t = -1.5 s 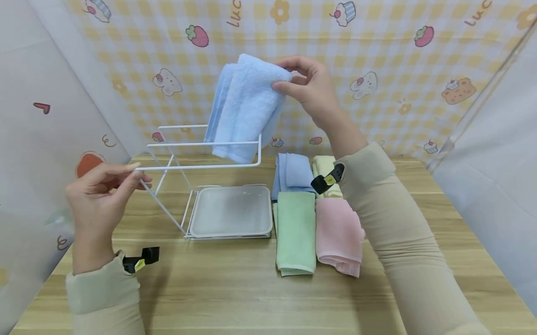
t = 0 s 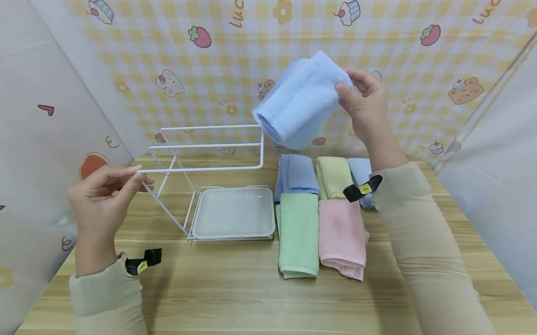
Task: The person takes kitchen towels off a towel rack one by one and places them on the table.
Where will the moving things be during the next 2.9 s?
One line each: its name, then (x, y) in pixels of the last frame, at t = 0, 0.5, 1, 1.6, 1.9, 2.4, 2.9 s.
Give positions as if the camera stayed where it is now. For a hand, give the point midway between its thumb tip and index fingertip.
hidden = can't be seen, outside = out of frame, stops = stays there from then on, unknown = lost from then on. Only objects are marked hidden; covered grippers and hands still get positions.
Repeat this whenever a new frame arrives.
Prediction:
light blue towel: (302, 100) (346, 129) (385, 172) (406, 219) (418, 238) (396, 244) (390, 239)
right hand: (336, 77) (375, 107) (419, 147) (437, 186) (442, 197) (406, 207) (392, 203)

